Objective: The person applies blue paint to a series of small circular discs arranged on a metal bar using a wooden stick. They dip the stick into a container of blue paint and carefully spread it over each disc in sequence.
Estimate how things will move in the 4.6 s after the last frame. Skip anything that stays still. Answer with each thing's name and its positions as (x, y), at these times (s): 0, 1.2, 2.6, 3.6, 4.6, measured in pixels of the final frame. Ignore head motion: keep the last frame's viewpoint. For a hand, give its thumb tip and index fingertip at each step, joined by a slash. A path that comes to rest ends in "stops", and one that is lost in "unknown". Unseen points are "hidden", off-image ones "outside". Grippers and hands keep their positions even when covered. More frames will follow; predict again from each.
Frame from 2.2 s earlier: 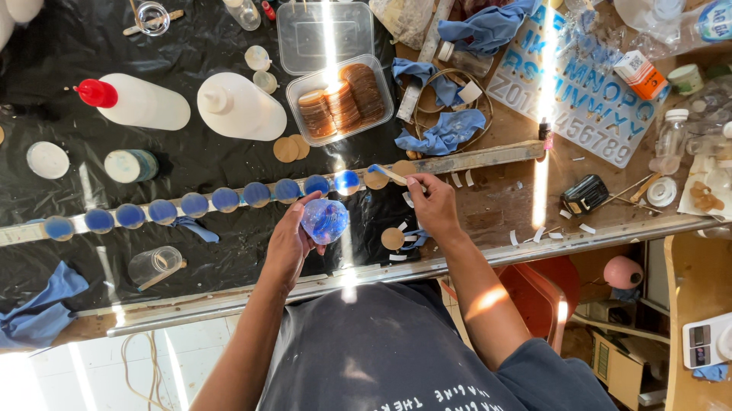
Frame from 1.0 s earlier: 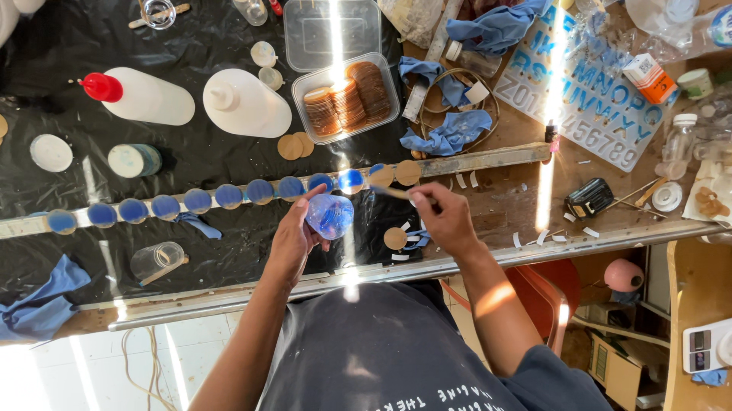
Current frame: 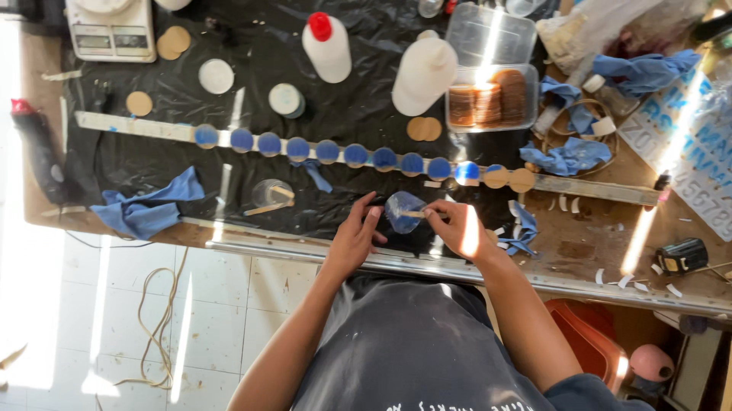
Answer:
plastic cup of blue paint: (404, 211) (377, 207) stops
blue-tipped wooden stick: (416, 213) (391, 212) stops
clear plastic cup: (271, 195) (271, 195) (263, 205) (255, 197) (254, 194)
wooden stick: (282, 191) (284, 199) (279, 196) (274, 194) (287, 161)
left hand: (377, 209)/(376, 195) (228, 224)/(218, 198) (234, 186)/(260, 187) (230, 178)/(255, 187) (229, 180)/(255, 186)
right hand: (429, 211)/(423, 215) (292, 208)/(291, 190) (280, 195)/(278, 190) (289, 184)/(286, 184) (302, 157)/(303, 157)

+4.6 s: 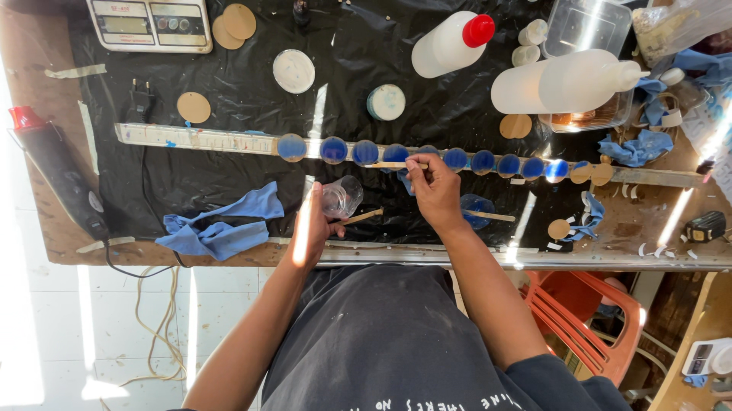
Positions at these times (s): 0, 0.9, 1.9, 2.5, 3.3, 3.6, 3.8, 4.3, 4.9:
wooden stick: (388, 164) (389, 176) (385, 185) (386, 161) (386, 163) (388, 159) (390, 161) (390, 162) (384, 193)
left hand: (317, 185)/(338, 187) (318, 187)/(338, 188) (321, 179)/(340, 176) (305, 179)/(323, 173) (301, 179)/(321, 173) (301, 178)/(322, 173) (302, 179)/(323, 173) (302, 178)/(323, 173) (325, 182)/(342, 180)
right hand: (413, 162)/(409, 161) (417, 174)/(411, 172) (410, 175)/(406, 175) (408, 157)/(405, 155) (407, 160)/(404, 157) (412, 156)/(408, 154) (414, 158)/(410, 156) (415, 160)/(411, 157) (403, 191)/(401, 186)

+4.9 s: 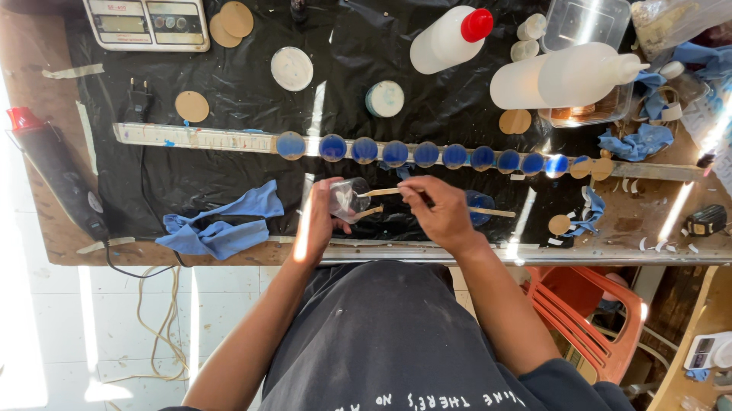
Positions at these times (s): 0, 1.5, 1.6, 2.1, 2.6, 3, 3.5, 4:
clear plastic cup: (348, 198) (323, 193) (324, 194) (321, 195) (322, 196) (323, 197) (325, 198) (348, 213)
wooden stick: (383, 192) (387, 160) (386, 160) (381, 158) (387, 161) (389, 160) (404, 165) (367, 210)
left hand: (324, 181)/(341, 180) (295, 180)/(317, 173) (296, 180)/(318, 174) (293, 183)/(315, 176) (295, 182)/(318, 176) (297, 183)/(319, 176) (296, 185)/(318, 178) (327, 195)/(336, 188)
right hand: (402, 190)/(399, 184) (412, 155)/(408, 154) (409, 154)/(405, 154) (402, 155)/(398, 153) (410, 158)/(406, 156) (411, 157)/(409, 155) (430, 164)/(425, 163) (385, 206)/(377, 200)

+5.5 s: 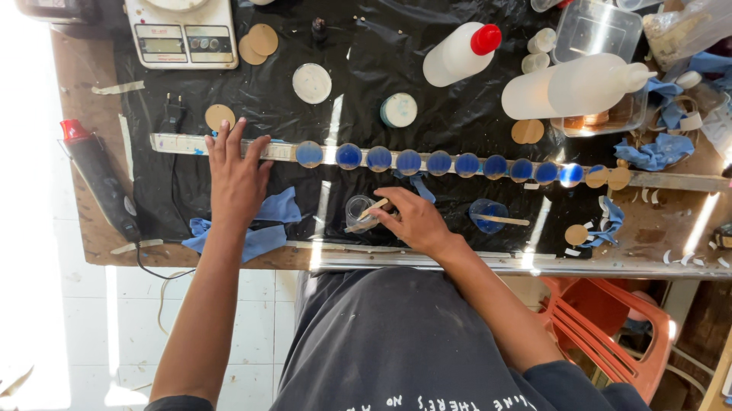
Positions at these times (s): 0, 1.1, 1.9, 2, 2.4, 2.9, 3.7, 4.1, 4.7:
dark-tipped wooden stick: (366, 224) (406, 200) (399, 197) (414, 207) (471, 121) (473, 109) (468, 111) stops
small cup of white paint: hidden hidden hidden hidden hidden outside outside outside (295, 212)
wooden stick: hidden hidden hidden hidden hidden hidden outside outside (301, 168)
left hand: (267, 161)/(265, 136) (269, 158)/(269, 138) (270, 160)/(268, 137) (272, 162)/(269, 137) (264, 166)/(266, 132) (261, 157)/(251, 123) (260, 158)/(253, 127) (269, 161)/(265, 133) (271, 165)/(268, 143)
right hand: (375, 209)/(376, 192) (425, 213)/(429, 211) (419, 214)/(423, 213) (433, 225)/(437, 224) (489, 140)/(496, 137) (505, 153)/(507, 125) outside outside (320, 225)/(301, 219)

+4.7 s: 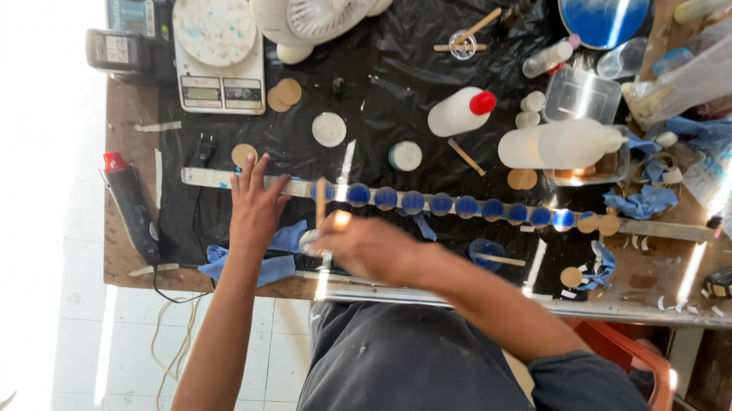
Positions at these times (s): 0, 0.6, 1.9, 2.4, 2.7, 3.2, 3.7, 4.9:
small cup of white paint: (311, 242) (316, 235) (323, 232) stops
wooden stick: (320, 203) (337, 211) (330, 217) stops
left hand: (289, 197)/(288, 178) (286, 196)/(287, 179) (284, 206)/(279, 178) (323, 248)/(314, 227) (319, 243)/(308, 220) (295, 255)/(278, 236) (288, 257)/(278, 241) (298, 227)/(296, 204)
right hand: (333, 254)/(317, 248) (334, 243)/(330, 246) (439, 248)/(430, 229) (474, 303)/(469, 278) (509, 304)/(506, 280) (562, 300)/(560, 270) (605, 270)/(604, 235) (551, 302)/(546, 289)

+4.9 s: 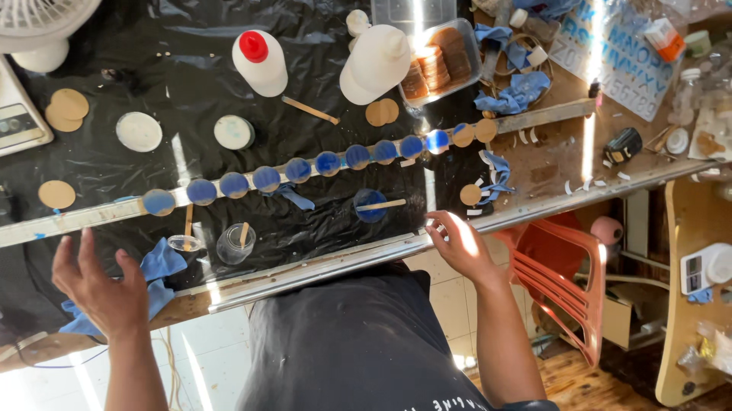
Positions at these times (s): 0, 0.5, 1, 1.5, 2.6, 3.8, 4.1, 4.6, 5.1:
thin wooden stick: hidden hidden hidden (684, 130) (655, 139) (414, 182) (420, 175) (427, 170) (422, 168)
left hand: (114, 251)/(88, 230) (207, 200)/(191, 173) (331, 182)/(329, 149) (360, 177)/(361, 147) (504, 187)/(511, 165) (376, 169)/(395, 111) (363, 158)/(389, 110) stops
right hand: (429, 229)/(426, 217) (492, 209)/(490, 196) (555, 159)/(554, 147) (632, 140)/(628, 137) (642, 144)/(648, 149) (421, 202)/(420, 210) (421, 192)/(423, 200) (429, 183)/(426, 185) (426, 178)/(424, 175)

